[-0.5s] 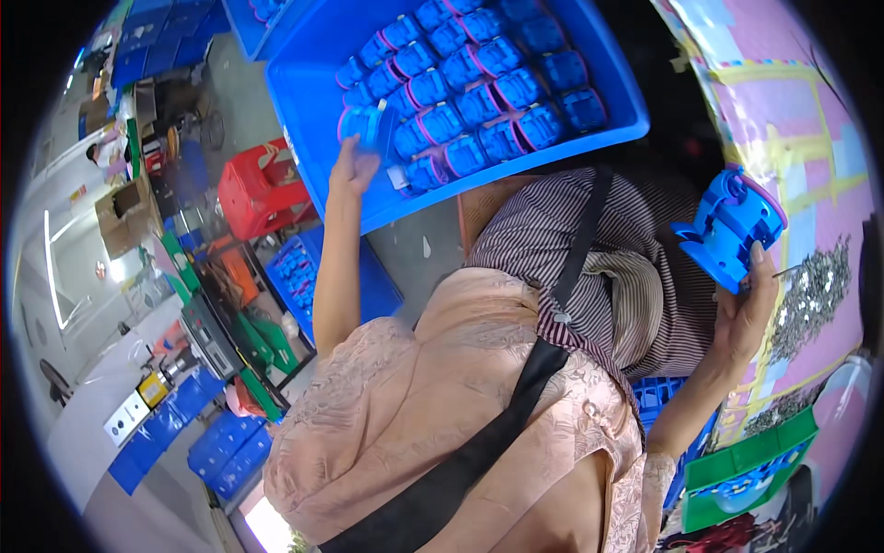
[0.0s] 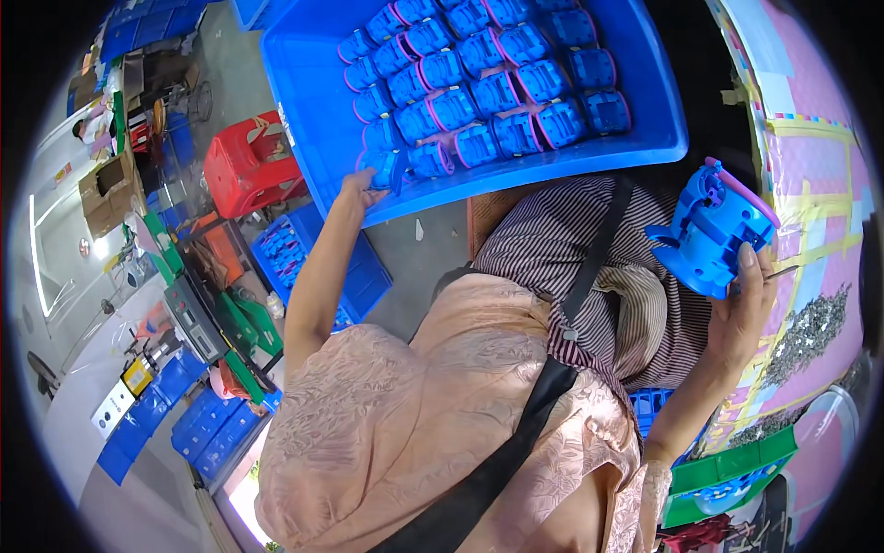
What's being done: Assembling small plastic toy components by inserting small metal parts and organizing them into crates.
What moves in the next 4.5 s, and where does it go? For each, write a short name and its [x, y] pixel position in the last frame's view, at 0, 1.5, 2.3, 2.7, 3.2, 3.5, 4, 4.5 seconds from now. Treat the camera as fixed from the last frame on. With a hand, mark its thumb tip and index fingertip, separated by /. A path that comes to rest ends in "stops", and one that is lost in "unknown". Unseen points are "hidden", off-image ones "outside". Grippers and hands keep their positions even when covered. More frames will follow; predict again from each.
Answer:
blue toy with pink rim: [714, 229] [763, 214] hidden hidden hidden hidden hidden hidden
pink divider sheet with taped edges: hidden [820, 452] [820, 452] [814, 444] [809, 450] [804, 472] hidden [363, 7]
thin metal tool: [779, 272] [810, 267] hidden hidden hidden hidden [847, 374] [735, 117]
left hand: [377, 167]/[376, 173] [410, 150]/[412, 151] [789, 277]/[814, 287] [781, 255]/[800, 268] [791, 258]/[806, 265] [810, 290]/[827, 295] unknown
right hand: [745, 241]/[740, 219] [794, 235]/[782, 219] unknown

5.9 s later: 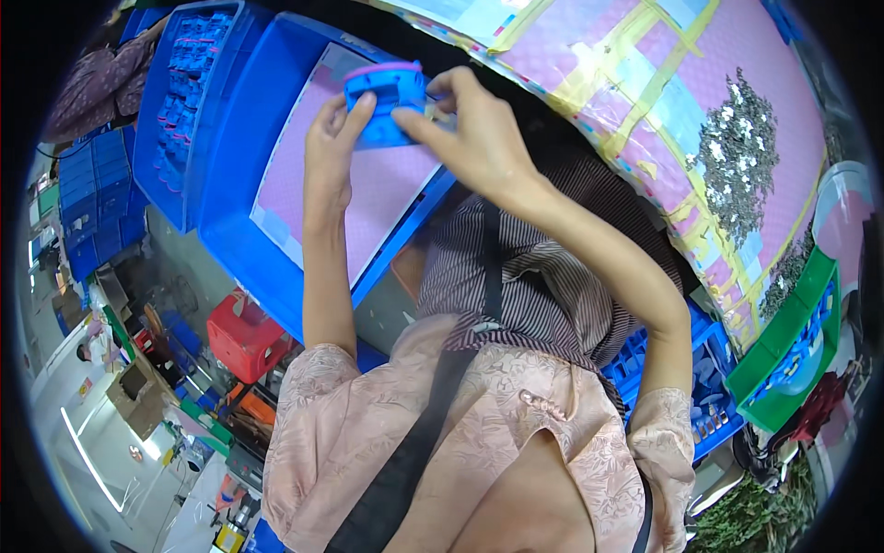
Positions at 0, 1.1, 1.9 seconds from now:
left hand: [371, 98]/[363, 88] [443, 51]/[400, 26] [708, 171]/[698, 190]

